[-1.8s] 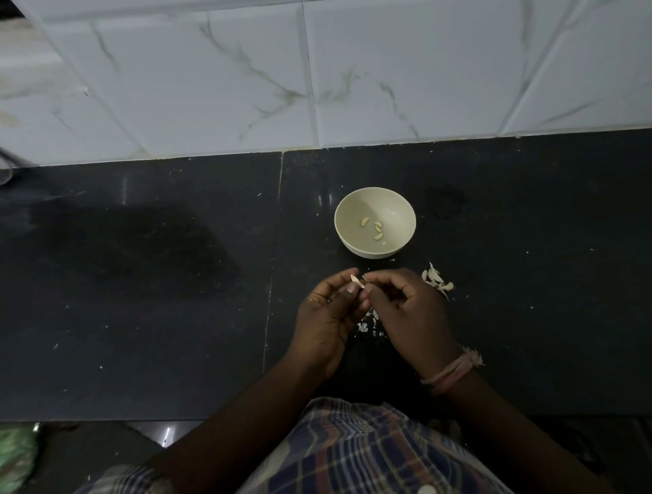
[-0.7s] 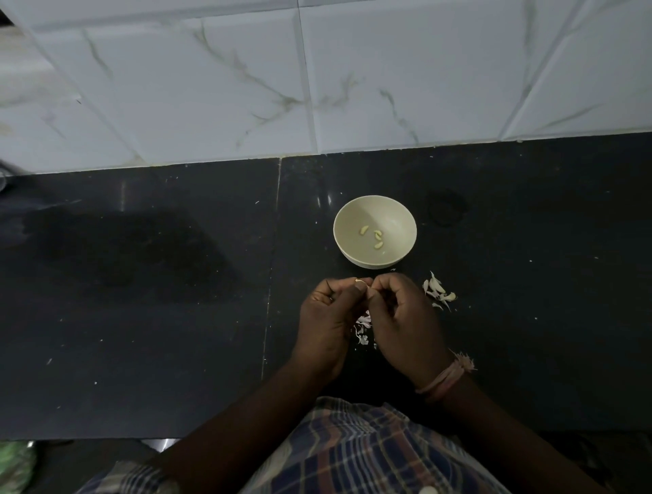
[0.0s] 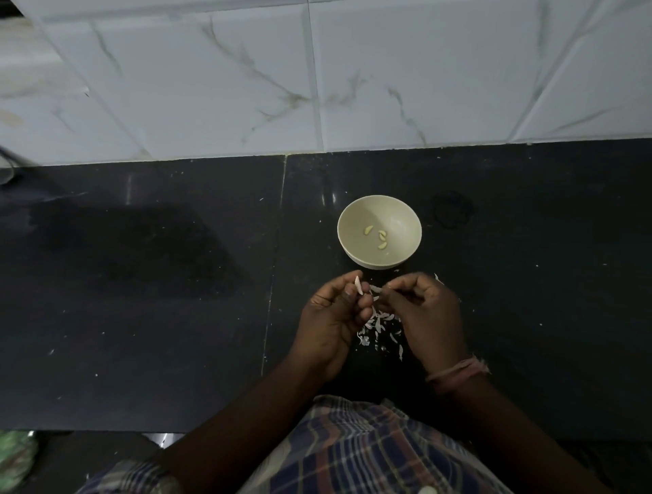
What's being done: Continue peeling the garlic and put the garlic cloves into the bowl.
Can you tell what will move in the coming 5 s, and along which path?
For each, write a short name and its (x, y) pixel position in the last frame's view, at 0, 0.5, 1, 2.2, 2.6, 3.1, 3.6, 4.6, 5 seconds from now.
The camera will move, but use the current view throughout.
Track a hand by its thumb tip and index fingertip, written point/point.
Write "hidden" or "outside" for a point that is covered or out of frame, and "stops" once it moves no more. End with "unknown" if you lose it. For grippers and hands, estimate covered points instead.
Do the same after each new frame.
small garlic clove: (359, 285) (359, 285) (367, 290) (379, 292) (374, 291) (366, 283) (366, 282) (371, 290) (373, 287)
left hand: (354, 289)/(361, 277) (361, 295)/(363, 280) (365, 296)/(370, 282) (375, 292)/(385, 286) (370, 291)/(375, 287) (361, 287)/(365, 280) (358, 283)/(360, 281) (364, 286)/(365, 285) (365, 284)/(368, 282)
right hand: (388, 291)/(386, 287) (377, 284)/(372, 281) (372, 286)/(372, 289) (385, 287)/(380, 292) (384, 283)/(379, 288) (389, 285)/(392, 284) (379, 289)/(377, 280) (378, 290)/(374, 292) (383, 285)/(380, 288)

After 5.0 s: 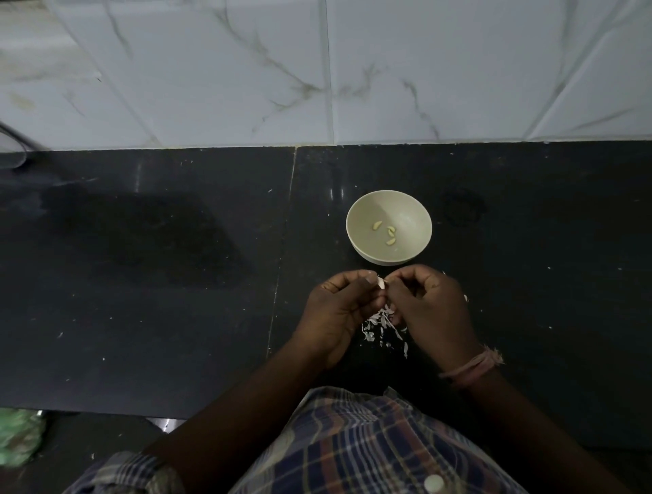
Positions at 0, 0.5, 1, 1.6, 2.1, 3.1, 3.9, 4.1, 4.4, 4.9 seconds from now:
small garlic clove: (381, 283) (376, 281) (370, 281) (369, 284) (367, 284) (375, 292) (373, 278) (377, 282) (360, 284) (371, 291)
left hand: (373, 280)/(376, 277) (369, 284)/(373, 273) (368, 288)/(371, 274) (362, 290)/(368, 277) (360, 290)/(361, 276) (371, 297)/(373, 284) (373, 288)/(375, 268) (370, 281)/(375, 270) (356, 279)/(363, 275) (364, 288)/(369, 277)
right hand: (391, 281)/(388, 285) (398, 281)/(393, 279) (395, 291)/(389, 283) (383, 285)/(389, 290) (399, 300)/(379, 295) (379, 296)/(381, 298) (403, 274)/(396, 284) (401, 265)/(399, 299) (385, 301)/(380, 298) (405, 293)/(399, 317)

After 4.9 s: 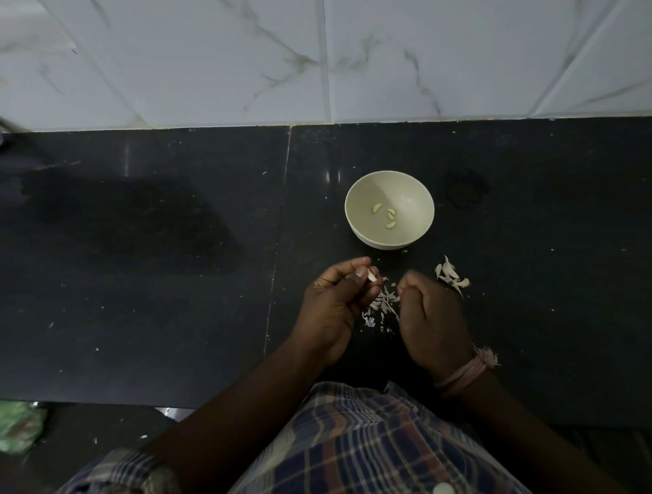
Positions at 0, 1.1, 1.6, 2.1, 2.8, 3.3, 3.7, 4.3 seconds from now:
small garlic clove: (372, 276) (374, 278) (378, 278) (382, 279) (385, 277) (385, 278) (382, 277) (380, 277)
left hand: (365, 274)/(370, 262) (364, 278)/(362, 267) (368, 277)/(366, 264) (380, 290)/(375, 268) (379, 286)/(379, 263) (383, 287)/(379, 267) (378, 285)/(375, 262) (371, 280)/(367, 266)
right hand: (408, 278)/(402, 303) (401, 299)/(396, 293) (388, 280)/(386, 276) (382, 287)/(387, 291) (381, 280)/(383, 287) (413, 269)/(404, 281) (397, 280)/(394, 272) (386, 282)/(387, 277)

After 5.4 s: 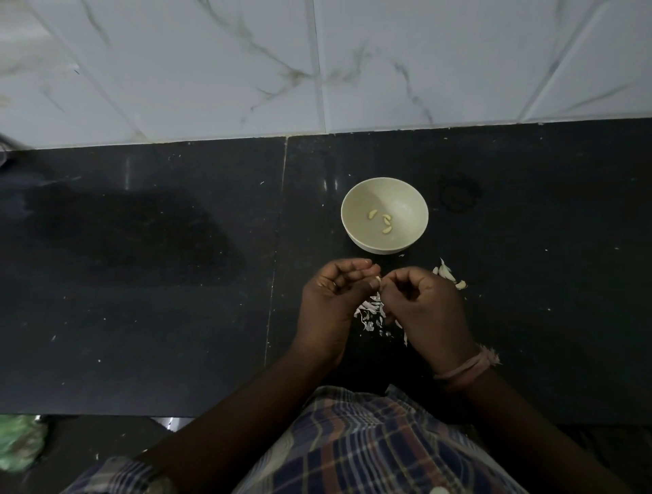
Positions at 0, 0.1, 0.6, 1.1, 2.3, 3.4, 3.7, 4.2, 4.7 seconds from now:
small garlic clove: (378, 279) (379, 280) (381, 279) (372, 285) (380, 219) stops
small garlic clove: hidden hidden hidden hidden hidden (410, 276) (403, 283) (390, 285) (388, 284)
left hand: (375, 285)/(369, 266) (376, 287)/(370, 266) (378, 286)/(373, 266) (371, 281)/(369, 267) (394, 268)/(402, 267) (409, 279)/(411, 273) (398, 288)/(402, 278) (390, 292)/(392, 281) (387, 289)/(385, 282)
right hand: (380, 283)/(382, 288) (381, 284)/(382, 290) (382, 280)/(379, 292) (409, 284)/(399, 299) (388, 288)/(383, 286) (427, 282)/(418, 278) (408, 285)/(405, 276) (391, 288)/(397, 274) (394, 287)/(390, 285)

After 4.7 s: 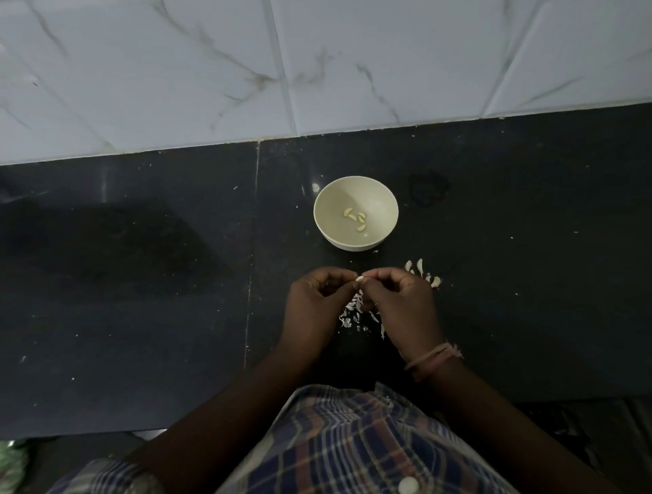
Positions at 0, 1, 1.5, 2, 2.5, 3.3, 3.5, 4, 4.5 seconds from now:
small garlic clove: (360, 279) (363, 293) (340, 277) (333, 289) (345, 283) (356, 281) (358, 281) (343, 276) (342, 279)
left hand: (359, 284)/(356, 277) (356, 298)/(366, 289) (338, 282)/(341, 272) (330, 288)/(340, 278) (343, 292)/(346, 284) (354, 293)/(358, 283) (355, 293)/(361, 282) (344, 284)/(348, 276) (337, 281)/(339, 272)
right hand: (366, 282)/(361, 280) (368, 295)/(363, 302) (369, 291)/(373, 296) (367, 275)/(368, 298) (354, 284)/(349, 283) (359, 290)/(354, 296) (363, 287)/(357, 292) (369, 286)/(363, 293) (369, 276)/(369, 290)

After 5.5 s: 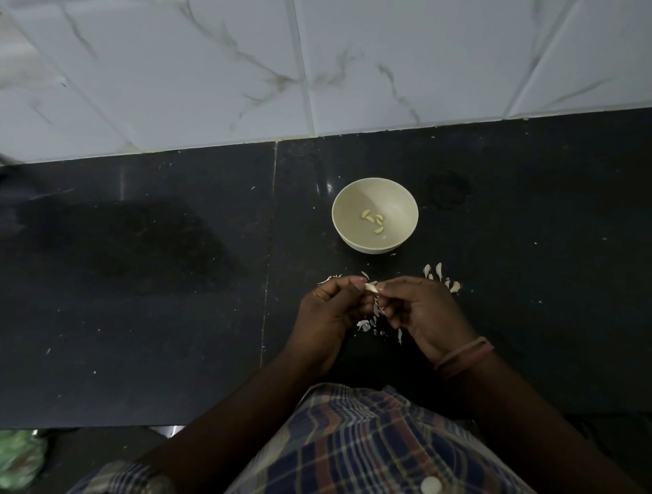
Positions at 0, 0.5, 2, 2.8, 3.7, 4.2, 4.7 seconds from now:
small garlic clove: (371, 288) (371, 285) (367, 287) (363, 288) (363, 283) (355, 279) (369, 286)
left hand: (359, 286)/(367, 284) (359, 286)/(367, 280) (361, 290)/(366, 285) (363, 297)/(366, 287) (360, 286)/(363, 277) (351, 288)/(350, 277) (362, 290)/(368, 284)
right hand: (378, 289)/(374, 294) (374, 287)/(372, 291) (376, 288)/(370, 283) (368, 295)/(369, 295) (379, 284)/(374, 288) (375, 283)/(375, 271) (378, 286)/(372, 289)

